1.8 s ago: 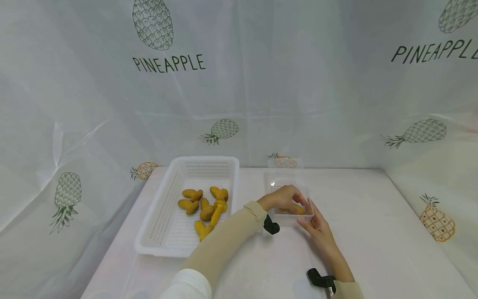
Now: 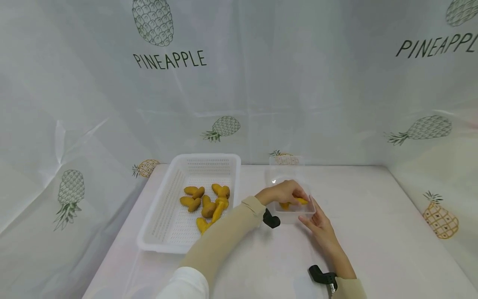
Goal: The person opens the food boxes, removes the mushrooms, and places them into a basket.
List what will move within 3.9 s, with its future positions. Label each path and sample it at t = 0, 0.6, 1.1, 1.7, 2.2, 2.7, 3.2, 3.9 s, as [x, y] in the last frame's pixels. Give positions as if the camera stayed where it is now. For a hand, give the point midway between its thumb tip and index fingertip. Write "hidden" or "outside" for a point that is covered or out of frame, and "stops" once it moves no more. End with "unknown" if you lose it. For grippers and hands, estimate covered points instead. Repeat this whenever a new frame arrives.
yellow toy mushroom cluster: [294, 203] [295, 198] [291, 192] [278, 188] [254, 180] [226, 184] [205, 197] [191, 208]
left hand: [308, 205] [310, 197] [305, 188] [291, 182] [265, 173] [235, 175] [214, 189] [200, 200]

